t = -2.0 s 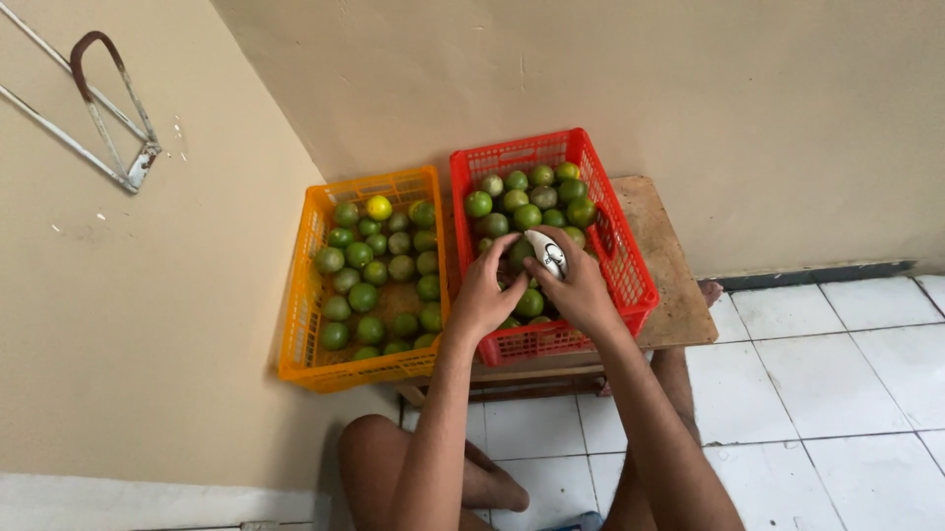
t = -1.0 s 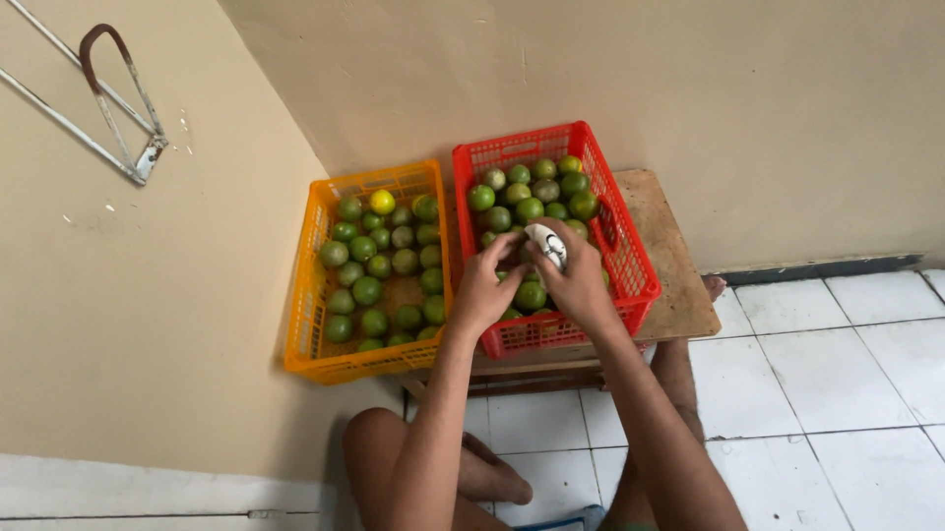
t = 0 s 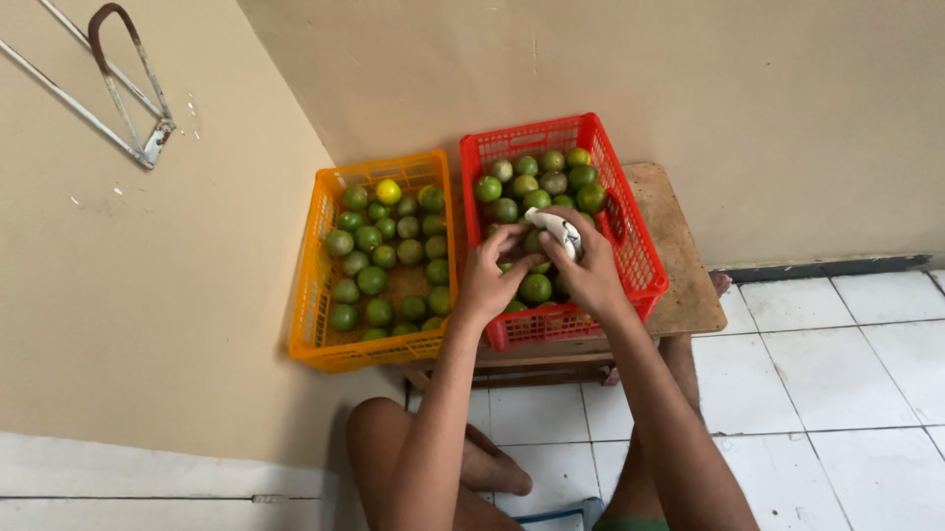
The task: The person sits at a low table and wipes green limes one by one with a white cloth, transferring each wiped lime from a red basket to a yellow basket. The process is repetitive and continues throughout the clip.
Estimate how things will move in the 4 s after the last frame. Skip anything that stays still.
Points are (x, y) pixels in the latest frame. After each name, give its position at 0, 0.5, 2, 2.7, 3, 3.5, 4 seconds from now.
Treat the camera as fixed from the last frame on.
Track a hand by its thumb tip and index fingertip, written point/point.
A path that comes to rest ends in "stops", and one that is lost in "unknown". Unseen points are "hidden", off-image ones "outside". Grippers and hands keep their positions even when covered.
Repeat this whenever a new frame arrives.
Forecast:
green lime: (533, 240) (512, 251) (520, 233) (533, 242) (529, 234) (537, 242) (538, 245)
white cloth with black print: (557, 232) (538, 244) (550, 234) (560, 229) stops
right hand: (539, 237)/(536, 209) (515, 265)/(511, 233) (525, 250)/(528, 214) (543, 234)/(541, 207) (543, 234)/(542, 205) (547, 230)/(542, 206) (549, 226)/(542, 205)

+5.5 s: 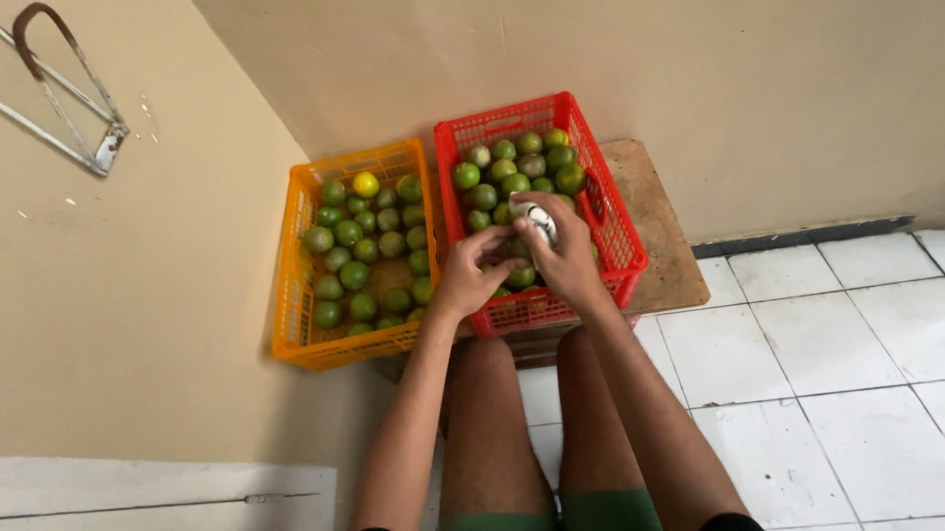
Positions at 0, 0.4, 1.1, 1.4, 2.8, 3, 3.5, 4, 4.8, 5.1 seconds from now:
green lime: (521, 246) (495, 220) (506, 245) (506, 252) (512, 250) (505, 240) (517, 239) stops
white cloth with black print: (536, 220) (523, 223) (522, 229) (520, 234) hidden (523, 231) (535, 220) (527, 224) stops
left hand: (525, 260)/(524, 230) (508, 241)/(497, 211) (517, 259)/(509, 232) (518, 263)/(508, 237) (524, 266)/(512, 236) (517, 257)/(507, 228) (518, 254)/(511, 223) (516, 251)/(510, 222) (524, 258)/(514, 229) (523, 258)/(514, 230)
right hand: (519, 221)/(513, 201) (507, 231)/(504, 205) (503, 224)/(498, 215) (504, 229)/(499, 223) unknown

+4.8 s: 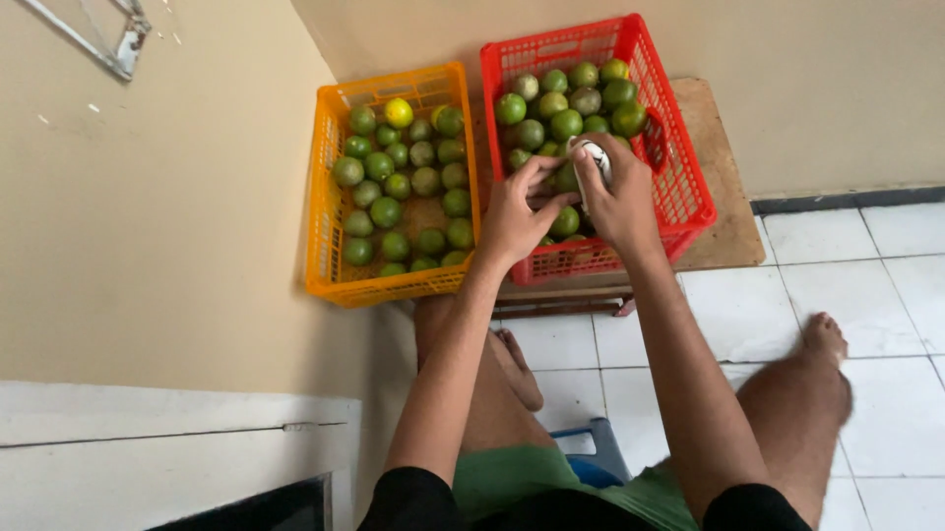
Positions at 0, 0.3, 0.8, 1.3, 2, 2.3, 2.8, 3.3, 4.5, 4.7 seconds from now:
green lime: (567, 177) (568, 182) (560, 180) (554, 174) (557, 176) (555, 178) (556, 176) (551, 176) (547, 171) (547, 168)
white cloth with black print: (592, 162) (592, 165) (585, 168) (583, 167) (589, 170) (585, 171) (586, 170) (578, 178) (574, 167) (575, 167)
left hand: (576, 201)/(567, 167) (576, 201)/(568, 169) (568, 198)/(560, 163) (564, 195)/(550, 158) (570, 197)/(553, 160) (567, 198)/(551, 161) (563, 197)/(552, 163) (558, 196)/(544, 157) stops
right hand: (579, 152)/(569, 144) (577, 154)/(568, 147) (566, 165)/(557, 147) (567, 162)/(558, 140) (570, 161)/(560, 144) (567, 163)/(559, 147) (567, 164)/(559, 152) (576, 154)/(554, 143) (562, 156)/(549, 143) (559, 163)/(550, 133)

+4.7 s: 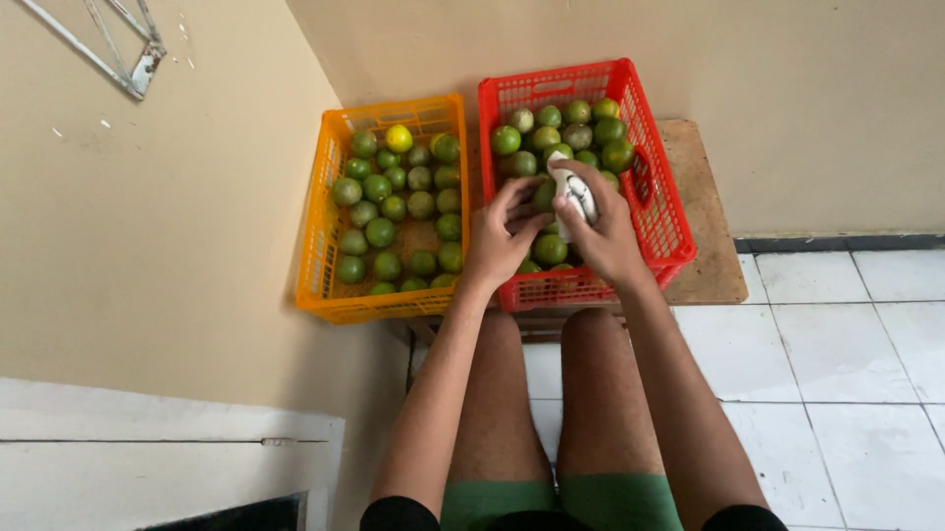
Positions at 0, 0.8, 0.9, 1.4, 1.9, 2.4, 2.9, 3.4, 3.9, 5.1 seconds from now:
green lime: (546, 195) (546, 204) (546, 203) (532, 206) (541, 207) (539, 212) (542, 222) (529, 234) (534, 172) (526, 175)
white cloth with black print: (573, 195) (575, 196) (577, 193) (559, 204) (570, 203) (566, 210) (564, 216) (549, 225) (555, 162) (551, 167)
left hand: (554, 216)/(544, 180) (556, 225)/(550, 183) (556, 225)/(548, 183) (546, 228)/(539, 187) (553, 231)/(545, 186) (544, 237)/(534, 199) (554, 243)/(537, 209) (537, 255)/(525, 222) (543, 196)/(526, 162) (539, 198)/(525, 163)
right hand: (558, 190)/(550, 162) (556, 191)/(552, 176) (556, 193)/(551, 173) (538, 222)/(534, 180) (537, 220)/(550, 186) (556, 230)/(550, 185) (552, 233)/(546, 194) (537, 242)/(531, 204) (537, 176)/(538, 133) (532, 182)/(531, 143)

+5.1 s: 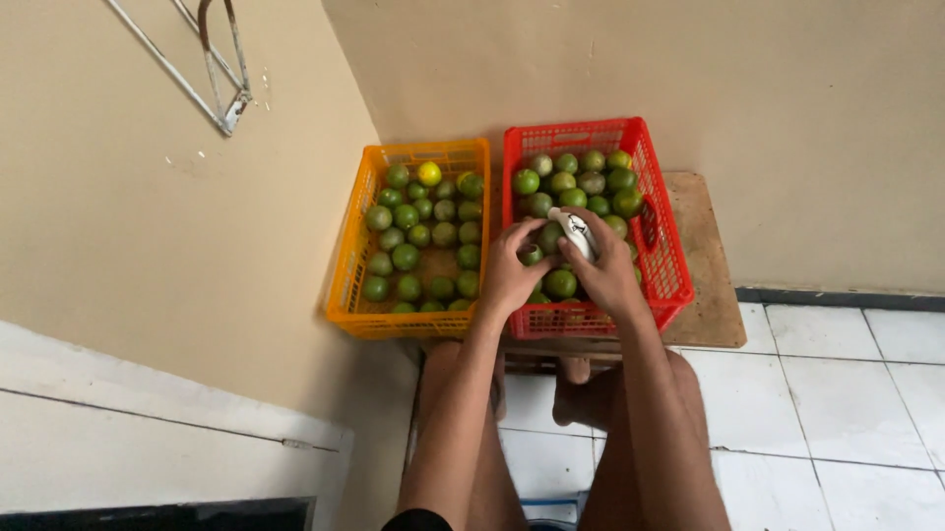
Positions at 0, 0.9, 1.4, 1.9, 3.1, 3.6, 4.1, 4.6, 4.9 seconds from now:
green lime: (551, 237) (598, 276) (593, 280) (591, 284) (604, 282) (588, 278) (593, 277) (577, 283) (572, 284)
white cloth with black print: (576, 233) (613, 250) (612, 260) (613, 269) (624, 260) (611, 265) (614, 258) (597, 266) (591, 265)
left hand: (562, 259)/(550, 224) (596, 294)/(595, 255) (601, 297)/(596, 256) (605, 304)/(599, 261) (602, 302)/(598, 257) (586, 298)/(587, 252) (591, 295)/(590, 250) (578, 306)/(571, 266) (572, 305)/(565, 269)
right hand: (557, 246)/(558, 209) (612, 272)/(598, 243) (616, 275)/(600, 249) (619, 287)/(608, 255) (623, 276)/(616, 249) (603, 265)/(601, 240) (617, 262)/(608, 240) (592, 267)/(585, 244) (586, 269)/(577, 245)

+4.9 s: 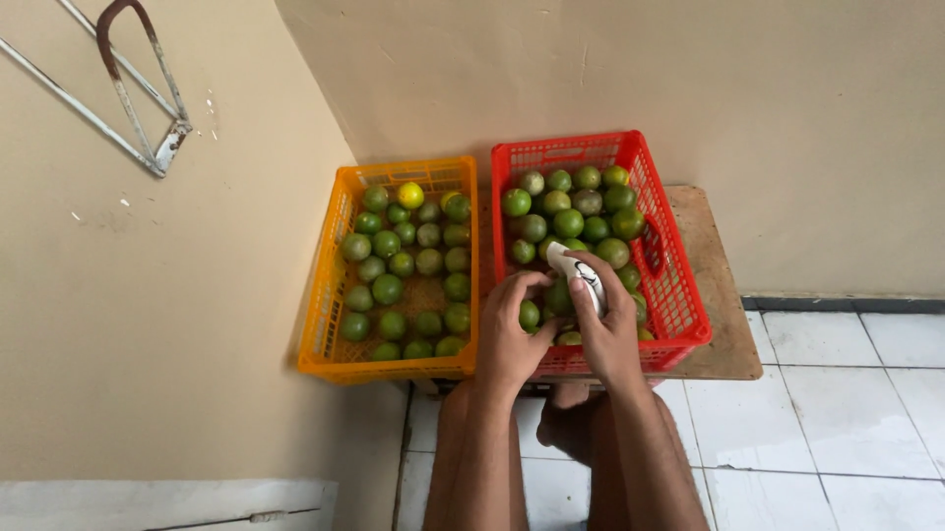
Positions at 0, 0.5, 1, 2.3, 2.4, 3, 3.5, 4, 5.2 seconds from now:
green lime: (560, 295) (550, 287) (551, 298) (584, 297) (588, 295) (571, 296) (576, 288) (572, 287) (582, 288)
white cloth with black print: (580, 274) (576, 275) (572, 280) (607, 276) (611, 269) (593, 285) (600, 274) stops
left hand: (560, 317)/(551, 278) (553, 303)/(546, 263) (563, 319)/(547, 275) (600, 320)/(584, 270) (599, 318)/(584, 272) (595, 312)/(571, 273) (587, 314)/(566, 270) (573, 313)/(568, 262) (577, 315)/(572, 287)
right hand: (575, 279)/(564, 252) (569, 283)/(562, 250) (565, 289)/(561, 253) (612, 281)/(600, 256) (618, 280)/(604, 255) (590, 292)/(590, 259) (603, 281)/(589, 253) (589, 288)/(584, 255) (624, 278)/(595, 252)

